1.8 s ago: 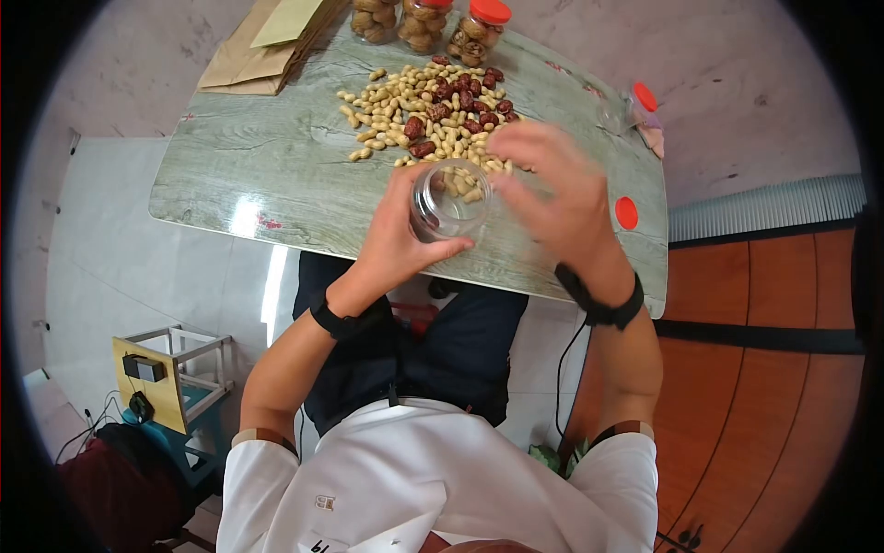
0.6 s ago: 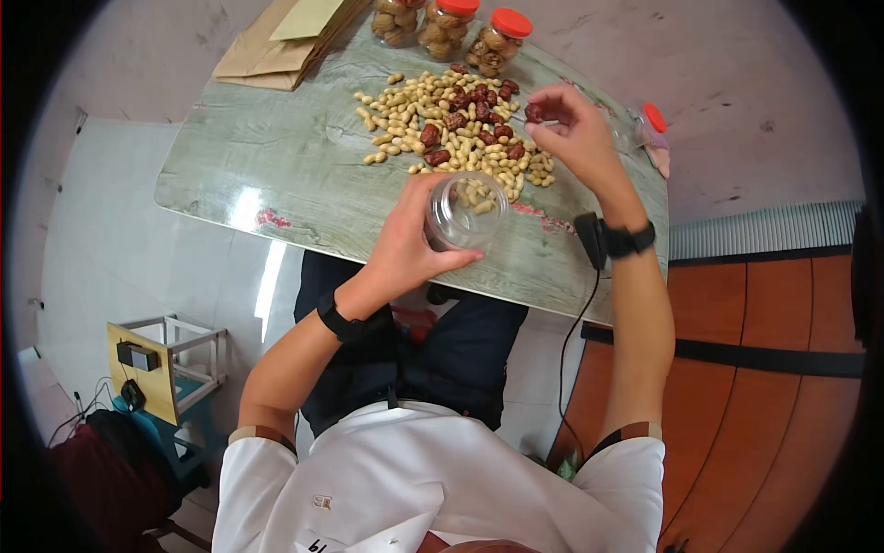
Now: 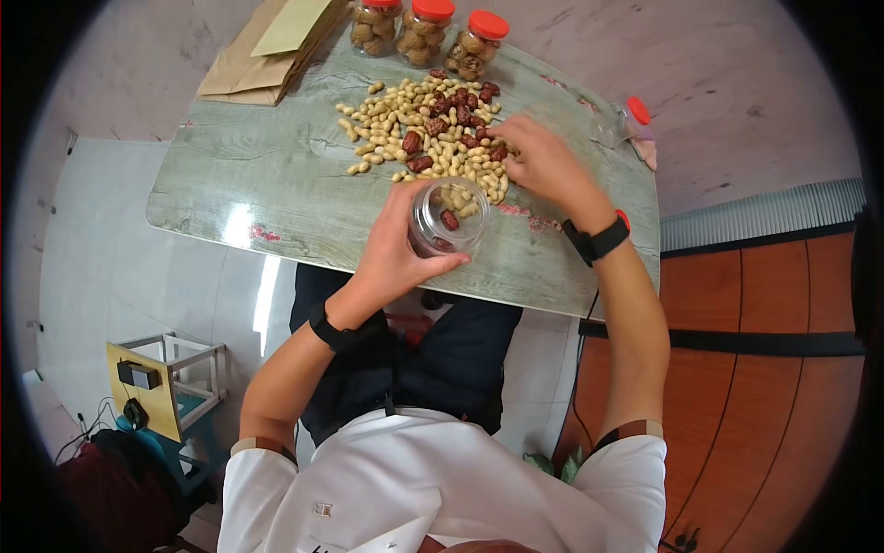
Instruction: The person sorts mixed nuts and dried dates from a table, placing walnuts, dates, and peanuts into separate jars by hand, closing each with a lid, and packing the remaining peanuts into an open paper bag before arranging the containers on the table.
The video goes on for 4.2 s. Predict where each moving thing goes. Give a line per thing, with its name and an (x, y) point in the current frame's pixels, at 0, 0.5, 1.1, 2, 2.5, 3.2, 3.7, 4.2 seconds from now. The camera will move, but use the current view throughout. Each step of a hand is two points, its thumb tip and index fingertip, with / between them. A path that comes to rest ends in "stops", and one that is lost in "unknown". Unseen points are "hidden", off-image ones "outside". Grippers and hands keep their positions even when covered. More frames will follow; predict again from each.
red dates (bunch 2): (489, 91) (489, 91) (489, 91) (485, 93) (489, 130) hidden hidden hidden
left hand: (463, 258)/(435, 179) (462, 259)/(434, 181) (463, 261)/(435, 181) (463, 262)/(435, 182) (463, 261)/(433, 182) (462, 264)/(415, 156) (393, 177)/(412, 146) (416, 166)/(425, 143)
right hand: (510, 153)/(497, 129) (507, 163)/(505, 149) (507, 125)/(503, 105) (491, 102)/(483, 92) (502, 144)/(487, 123) (449, 277)/(497, 153) (426, 264)/(501, 186) (433, 259)/(485, 193)

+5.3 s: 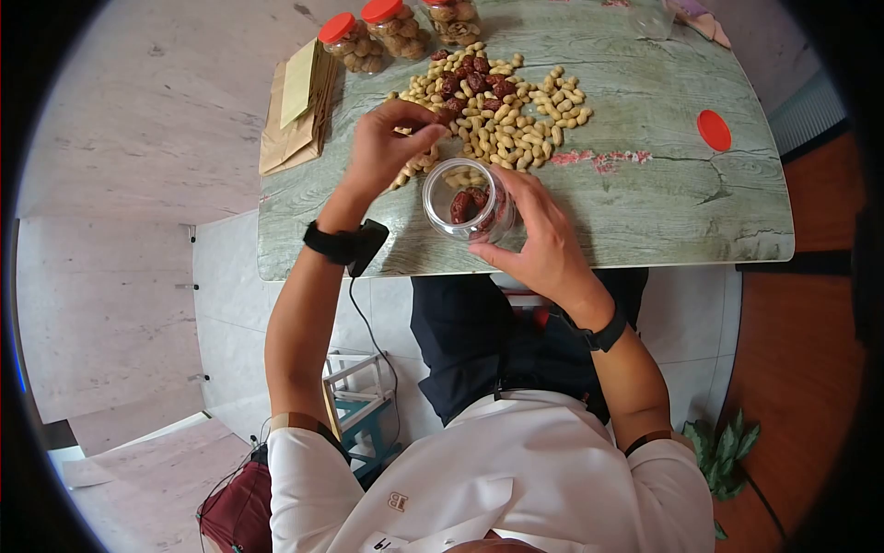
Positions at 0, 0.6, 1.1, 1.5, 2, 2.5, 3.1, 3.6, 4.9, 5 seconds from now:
red dates (bunch 3): (421, 127) (442, 192) hidden hidden hidden hidden hidden hidden hidden hidden
red dates (bunch 4): (470, 66) (470, 66) (470, 66) (470, 66) (481, 71) (481, 72) (481, 71) (460, 50) hidden hidden
left hand: (440, 133)/(430, 122) (438, 205)/(441, 181) (426, 144)/(421, 97) (457, 91)/(454, 50) (476, 93)/(492, 61) (482, 88)/(495, 62) (486, 90)/(489, 72) (473, 59)/(470, 53) (468, 82)/(460, 62) (477, 78)/(479, 55)

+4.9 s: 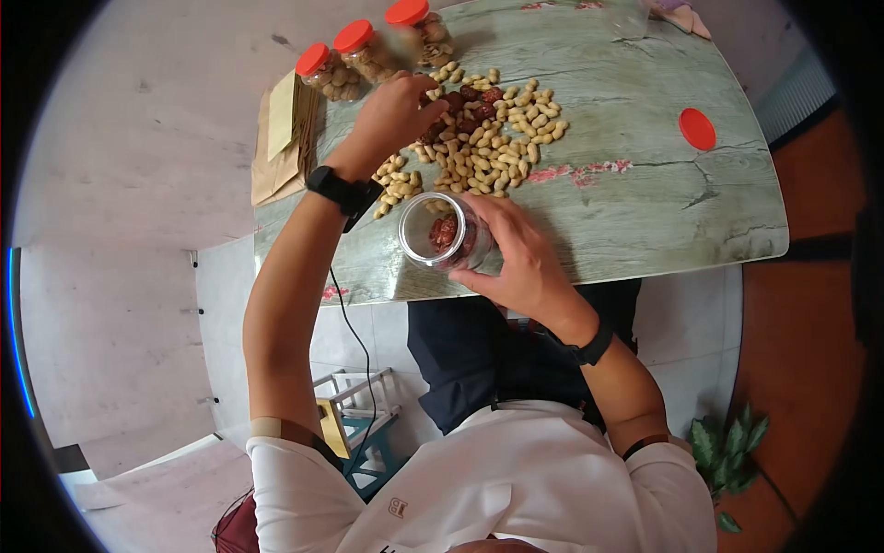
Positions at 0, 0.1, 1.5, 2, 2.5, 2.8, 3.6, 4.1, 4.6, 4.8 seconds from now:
red dates (bunch 5): (454, 104) (454, 104) (466, 95) (461, 95) (434, 72) (415, 97) (358, 180) (372, 210) (389, 213) (407, 216)
left hand: (441, 106)/(433, 86) (450, 101)/(451, 77) (457, 101)/(470, 81) (458, 103)/(465, 82) (453, 86)/(445, 72) (413, 84)/(412, 76) (343, 175)/(355, 150) (360, 210)/(375, 174) (390, 219)/(390, 190) (410, 237)/(402, 207)

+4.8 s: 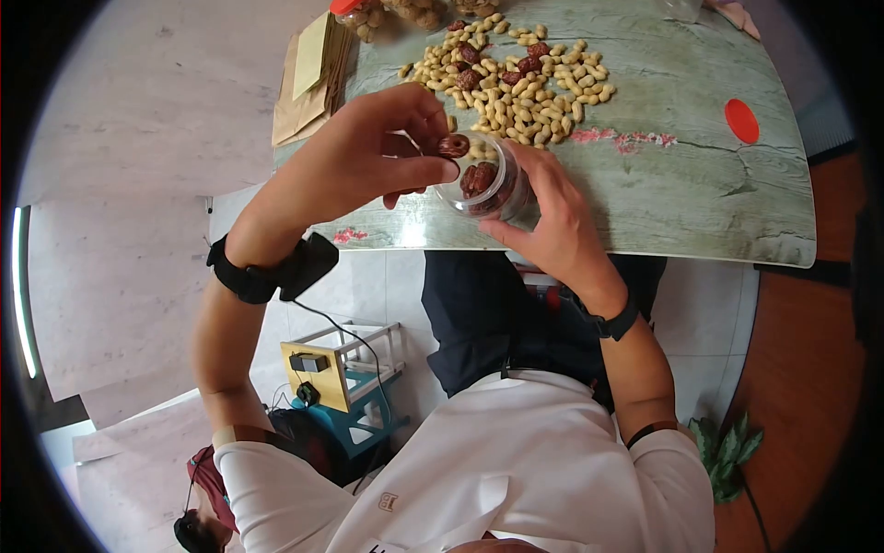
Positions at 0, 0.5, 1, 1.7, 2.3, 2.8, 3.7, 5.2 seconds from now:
red dates (bunch 5): (442, 155) (473, 184) hidden hidden hidden hidden hidden hidden
red dates (bunch 6): (533, 58) (533, 58) (533, 58) (540, 48) (539, 50) (510, 26) (542, 49) hidden
left hand: (446, 174)/(440, 141) (476, 166)/(467, 139) (485, 73)/(495, 41) (526, 56)/(545, 42) (533, 54)/(539, 38) (513, 34)/(506, 17) (539, 56)/(546, 46) (436, 70)/(441, 37)

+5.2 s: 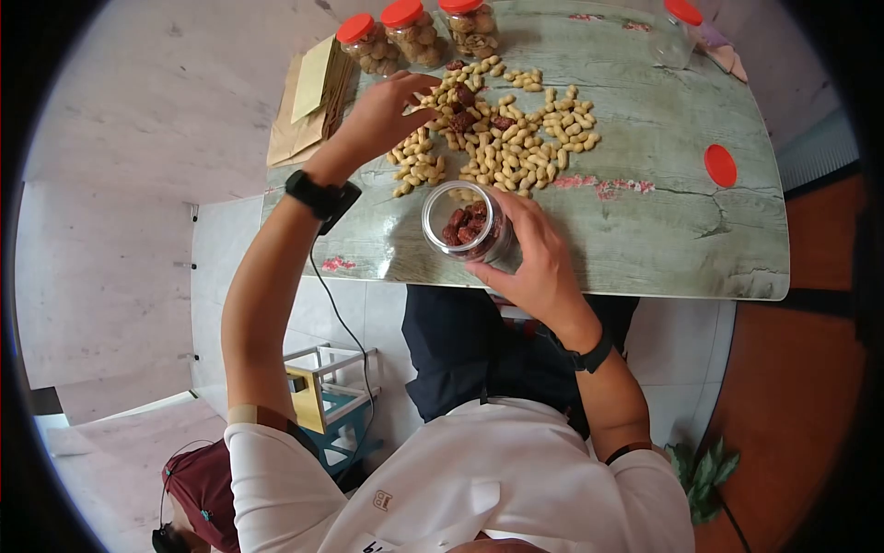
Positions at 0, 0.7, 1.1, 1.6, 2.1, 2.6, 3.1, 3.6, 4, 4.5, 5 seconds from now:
red dates (bunch 7): (464, 95) (467, 91) (463, 83) (469, 81) (450, 68) (449, 197) hidden hidden hidden hidden hidden
red dates (bunch 8): (454, 65) (454, 65) (454, 65) (454, 65) (454, 65) (454, 65) (454, 65) (460, 57) (450, 58) (461, 120) (462, 119)
left hand: (433, 111)/(441, 78) (463, 101)/(472, 86) (459, 92)/(462, 79) (463, 87)/(467, 79) (449, 71)/(451, 52) (425, 206)/(458, 174) (419, 114)/(427, 90) (448, 65)/(456, 54) (449, 68)/(453, 49) (460, 129)/(467, 109) (458, 131)/(469, 111)

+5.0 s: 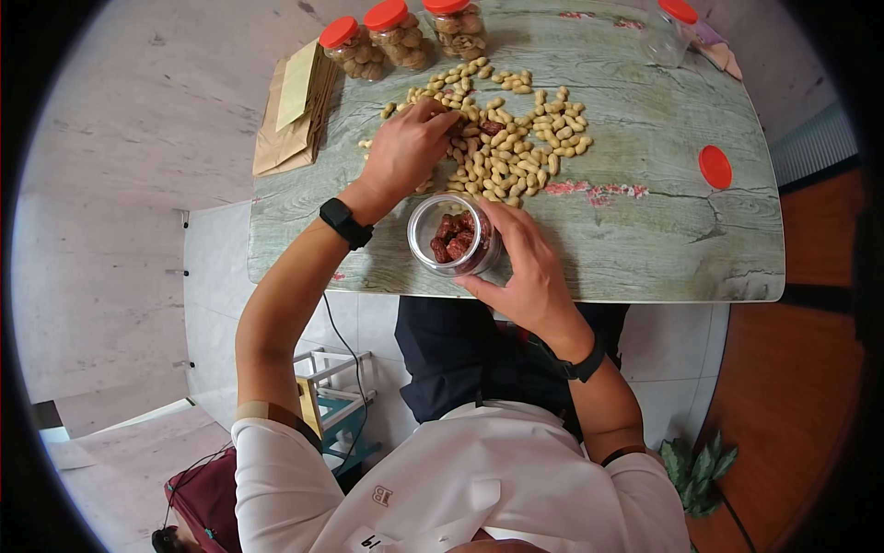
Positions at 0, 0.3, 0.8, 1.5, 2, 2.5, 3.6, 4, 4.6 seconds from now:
red dates (bunch 8): (449, 126) (451, 125) (408, 191) hidden hidden hidden hidden hidden hidden
single red date: (490, 127) (490, 127) (490, 127) (490, 127) (491, 126) (464, 113) hidden hidden hidden
left hand: (445, 137)/(456, 117) (443, 134)/(457, 113) (409, 205)/(421, 163) (424, 147)/(439, 123) (479, 127)/(495, 116) (453, 124)/(457, 104) (417, 113)/(422, 99) (427, 116)/(447, 98) (424, 118)/(431, 102)

